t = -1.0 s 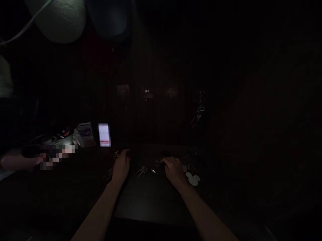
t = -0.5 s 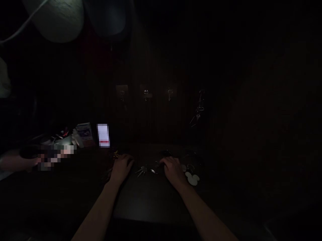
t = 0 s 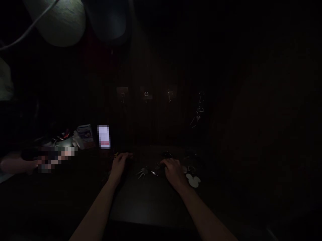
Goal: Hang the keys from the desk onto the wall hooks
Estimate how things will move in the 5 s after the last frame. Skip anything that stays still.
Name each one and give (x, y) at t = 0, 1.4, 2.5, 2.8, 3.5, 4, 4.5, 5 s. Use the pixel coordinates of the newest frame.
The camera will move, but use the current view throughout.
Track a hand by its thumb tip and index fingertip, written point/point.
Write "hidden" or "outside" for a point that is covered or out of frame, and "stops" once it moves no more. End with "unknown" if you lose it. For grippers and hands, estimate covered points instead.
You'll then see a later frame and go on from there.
small dark key on a ring: (130, 156) (136, 157) (123, 116) (121, 103) (124, 105) stops
left hand: (128, 153)/(131, 155) (132, 156)/(134, 150) (121, 115)/(122, 114) (121, 104)/(115, 100) (127, 115)/(121, 110) (136, 136)/(134, 131) (138, 153)/(137, 148) (134, 162)/(140, 152)

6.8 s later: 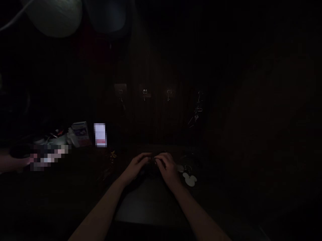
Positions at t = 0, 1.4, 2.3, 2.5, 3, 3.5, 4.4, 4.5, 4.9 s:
dark key on a ring: (151, 161) (153, 163) (122, 122) (118, 112) (119, 100) (120, 105) (123, 103) stops
left hand: (149, 159)/(153, 155) (149, 158)/(154, 158) (121, 119)/(123, 118) (117, 110)/(118, 109) (121, 100)/(119, 96) (122, 108)/(118, 104) (136, 145)/(133, 142) (138, 148)/(135, 145) (143, 161)/(145, 158)
right hand: (157, 160)/(154, 159) (159, 155)/(156, 158) (159, 155)/(156, 159) (159, 156)/(156, 159) (158, 156)/(155, 160) (157, 156)/(155, 160) (164, 153)/(161, 156) stops

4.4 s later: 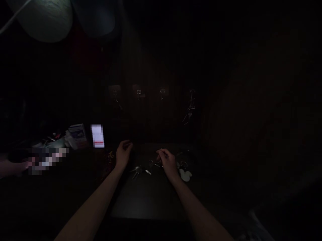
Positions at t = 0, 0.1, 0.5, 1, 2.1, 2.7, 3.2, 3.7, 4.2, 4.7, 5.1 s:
silver key on a ring: (153, 163) (153, 163) (153, 163) hidden hidden (141, 154) (139, 156) (128, 145) (117, 127) (112, 107) (114, 102)
left hand: (132, 144)/(130, 141) (134, 147)/(132, 144) (140, 159)/(141, 157) (149, 170)/(150, 160) (146, 165)/(148, 165) (140, 154)/(141, 149) (140, 154)/(138, 150) (128, 143)/(126, 139) (116, 125)/(116, 124) (109, 106)/(111, 104) (112, 99)/(114, 97)
right hand: (159, 151)/(156, 153) (159, 151)/(157, 153) (159, 151)/(156, 153) (157, 158)/(154, 157) (151, 162)/(150, 161) stops

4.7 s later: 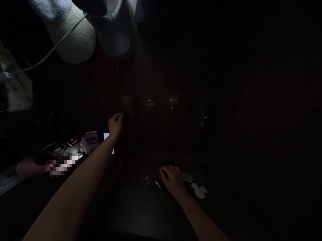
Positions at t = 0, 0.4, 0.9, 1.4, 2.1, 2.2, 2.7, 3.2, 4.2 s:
bunch of silver keys: (149, 181) (149, 181) (149, 181) (149, 181) (149, 181) (149, 181) (149, 181) (149, 181) (154, 172)
left hand: (122, 115)/(123, 113) (124, 109)/(126, 107) (125, 113)/(127, 110) (129, 130)/(130, 125) (138, 159)/(141, 155) (139, 162)/(142, 157) (149, 173)/(153, 169) (151, 179)/(152, 176) (151, 169)/(151, 166)

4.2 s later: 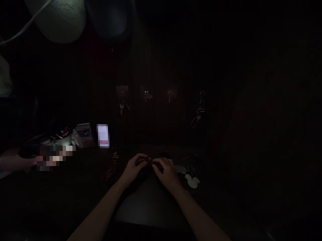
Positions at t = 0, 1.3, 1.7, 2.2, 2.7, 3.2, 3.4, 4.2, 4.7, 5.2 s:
bunch of silver keys: (150, 164) (154, 167) (152, 168) (148, 165) (127, 130) (123, 106) stops
left hand: (147, 161)/(147, 158) (150, 164)/(152, 163) (151, 164)/(153, 164) (146, 158)/(146, 162) (125, 125)/(125, 128) (119, 101)/(118, 105) (120, 101)/(119, 105) (124, 112)/(123, 109) (121, 136)/(122, 132) (132, 165)/(134, 157)
right hand: (154, 165)/(151, 163) (159, 157)/(159, 160) (157, 159)/(157, 162) (156, 160)/(155, 164) (155, 160)/(155, 165) (155, 161)/(154, 167) (155, 162)/(154, 167) (155, 163)/(154, 168) stops

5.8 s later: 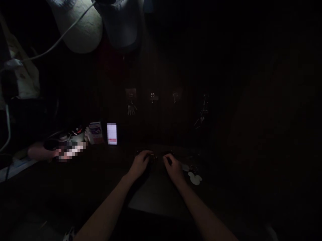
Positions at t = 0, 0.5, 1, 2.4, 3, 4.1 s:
small key with a thin ring: hidden hidden (137, 157) (129, 135) (129, 107) (130, 108)
left hand: (148, 158)/(154, 153) (142, 175)/(142, 174) (137, 155)/(138, 156) (128, 133)/(128, 130) (128, 106)/(126, 102) (132, 110)/(129, 104)
right hand: (164, 157)/(162, 160) (159, 164)/(154, 162) (160, 162)/(156, 162) stops

